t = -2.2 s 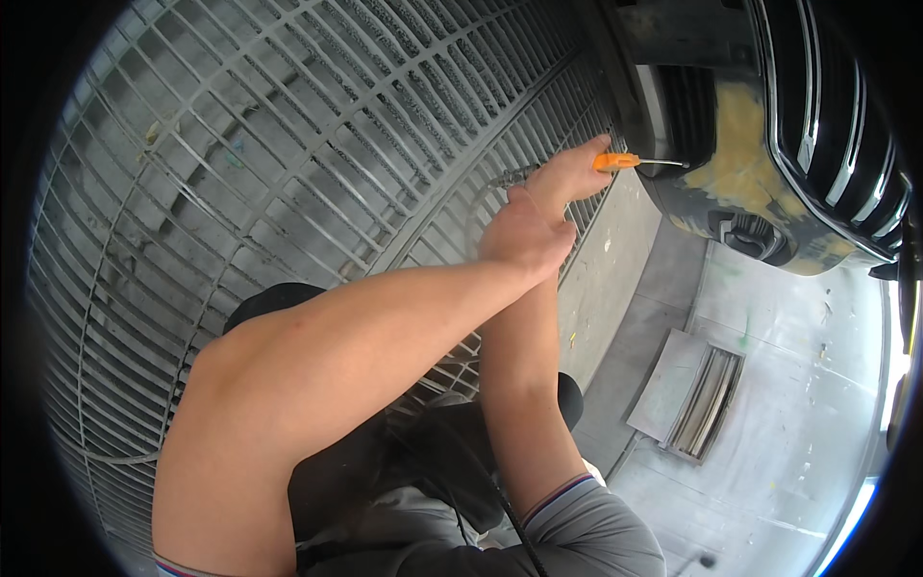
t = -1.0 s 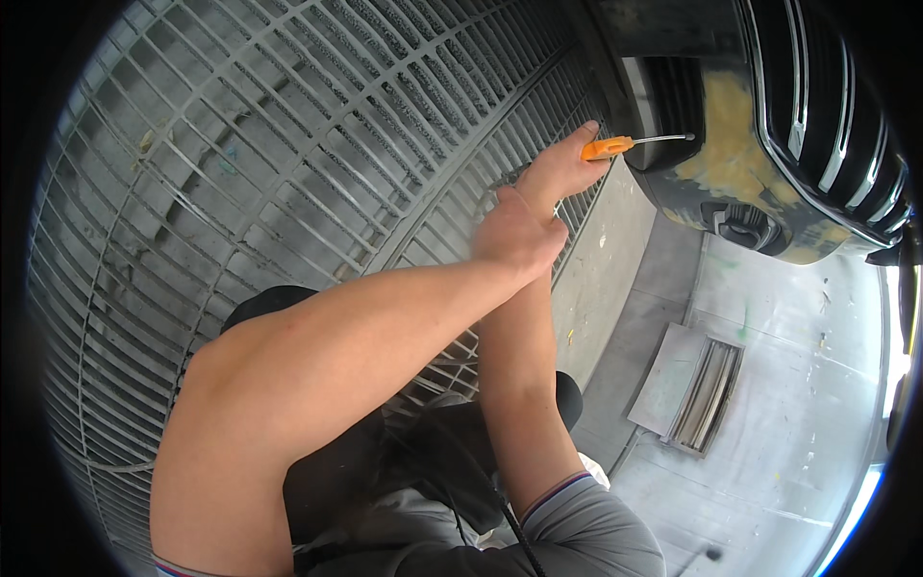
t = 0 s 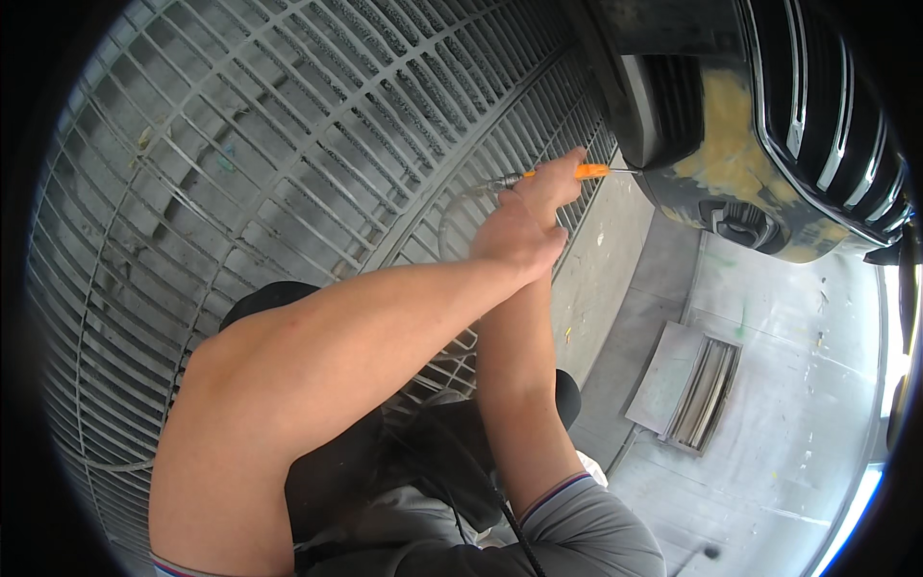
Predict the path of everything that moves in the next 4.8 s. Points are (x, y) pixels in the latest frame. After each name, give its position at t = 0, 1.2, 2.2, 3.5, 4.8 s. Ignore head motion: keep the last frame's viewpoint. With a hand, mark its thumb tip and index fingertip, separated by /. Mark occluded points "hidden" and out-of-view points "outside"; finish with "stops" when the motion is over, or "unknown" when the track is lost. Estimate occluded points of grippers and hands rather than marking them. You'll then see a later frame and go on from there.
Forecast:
orange air blow gun with hose: (590, 172) (635, 159) (647, 231) (820, 299) (792, 288)
left hand: (560, 235)/(511, 208) (612, 296)/(598, 261) (558, 280)/(553, 270) (873, 226)/(871, 221) (845, 254)/(842, 256)
right hand: (581, 153)/(558, 158) (620, 152)/(607, 143) (650, 226)/(643, 210) (831, 303)/(816, 279) (802, 290)/(787, 275)

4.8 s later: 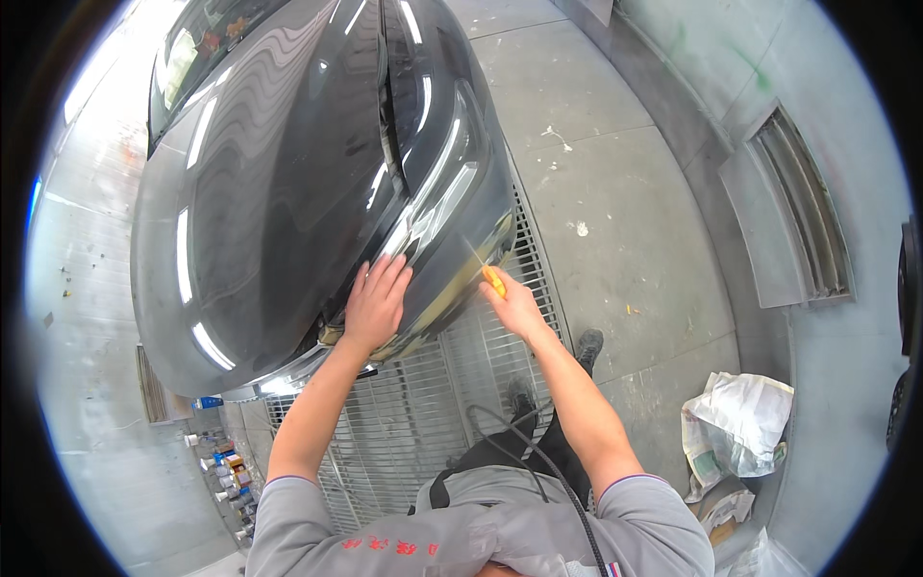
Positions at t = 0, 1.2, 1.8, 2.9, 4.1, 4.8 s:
orange air blow gun with hose: (493, 280) (527, 156) (537, 144) (522, 97) (525, 104) (547, 146)
left hand: (398, 297)/(410, 270) (441, 217)/(449, 206) (441, 115)/(443, 97) (432, 129)/(436, 105) unknown
right hand: (482, 285)/(491, 267) (521, 160)/(520, 152) (535, 147)/(524, 144) (518, 96)/(513, 99) (521, 102)/(514, 103) (546, 148)/(534, 141)

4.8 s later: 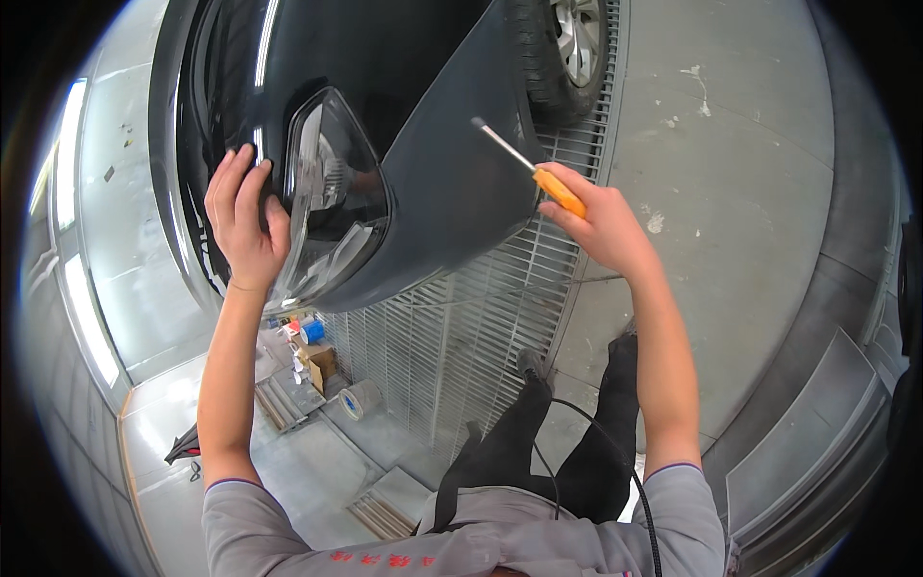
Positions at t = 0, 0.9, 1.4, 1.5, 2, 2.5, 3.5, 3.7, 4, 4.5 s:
orange air blow gun with hose: (558, 190) (534, 292) (492, 352) (511, 352) (553, 307) (562, 289) (482, 321) (447, 324) (411, 325) (443, 314)
left hand: (263, 197)/(264, 161) (342, 306)/(315, 301) (336, 296)/(316, 303) (337, 296)/(317, 304) (395, 274)/(364, 285) (506, 226)/(493, 211) (358, 325)/(348, 325) (362, 369)/(365, 374) (392, 412)/(390, 413) (401, 423)/(399, 416)
right hand: (544, 204)/(546, 165) (520, 295)/(523, 264) (483, 353)/(491, 336) (500, 353)/(513, 336) (539, 312)/(546, 287) (549, 296)/(553, 271) (477, 324)/(479, 308) (447, 328)/(442, 313) (411, 331)/(406, 314) (440, 320)/(443, 302)

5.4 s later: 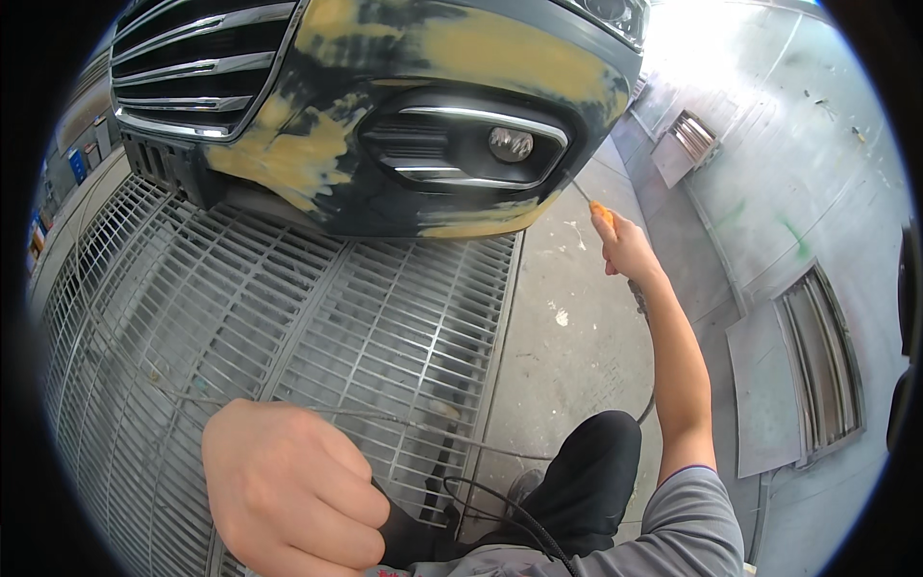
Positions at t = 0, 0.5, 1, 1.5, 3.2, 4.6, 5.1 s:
orange air blow gun with hose: (603, 218) (613, 190) (479, 169) (407, 195) (417, 263) (506, 256) (491, 252)
left hand: (368, 521)/(336, 546) (377, 533)/(349, 549) outside outside outside outside outside
right hand: (594, 215)/(595, 215) (602, 192)/(606, 188) (461, 178)/(478, 157) (386, 203)/(411, 183) (398, 270)/(418, 255) (510, 246)/(508, 257) (484, 247)/(494, 246)

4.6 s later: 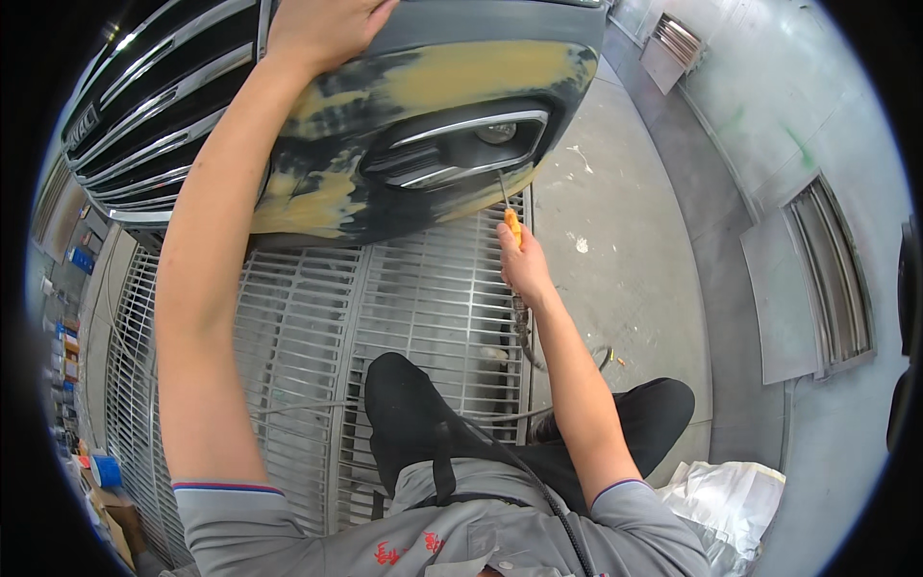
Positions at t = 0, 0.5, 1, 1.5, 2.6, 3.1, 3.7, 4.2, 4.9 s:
orange air blow gun with hose: (512, 226) (498, 230) (517, 217) (494, 224) (421, 232) (418, 262) (426, 270) (457, 255) (484, 240)
right hand: (513, 219)/(515, 225) (491, 230)/(500, 221) (497, 220)/(506, 214) (484, 228)/(492, 215) (405, 245)/(421, 217) (405, 270)/(422, 252) (417, 279)/(430, 259) (442, 258)/(460, 243) (474, 239)/(487, 231)

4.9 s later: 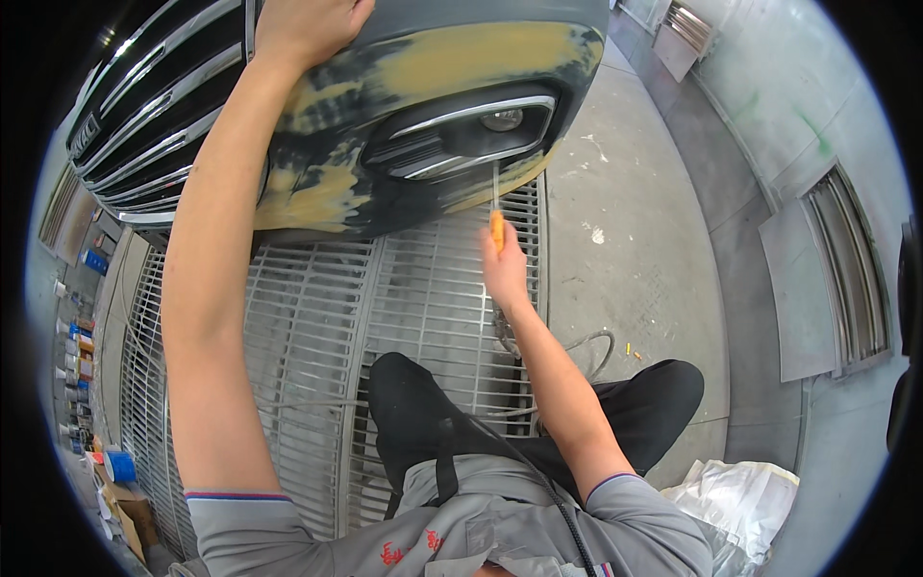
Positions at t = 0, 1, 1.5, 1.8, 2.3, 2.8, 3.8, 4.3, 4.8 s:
orange air blow gun with hose: (496, 229) (424, 261) (470, 240) (492, 224) (505, 214) (517, 203) (546, 189) (539, 186) (561, 173)
right hand: (486, 229)/(499, 221) (413, 269)/(430, 243) (455, 241)/(473, 230) (479, 224)/(493, 218) (493, 214)/(506, 212) (505, 202)/(517, 201) (535, 184)/(541, 183) (521, 183)/(532, 178) (546, 165)/(554, 164)

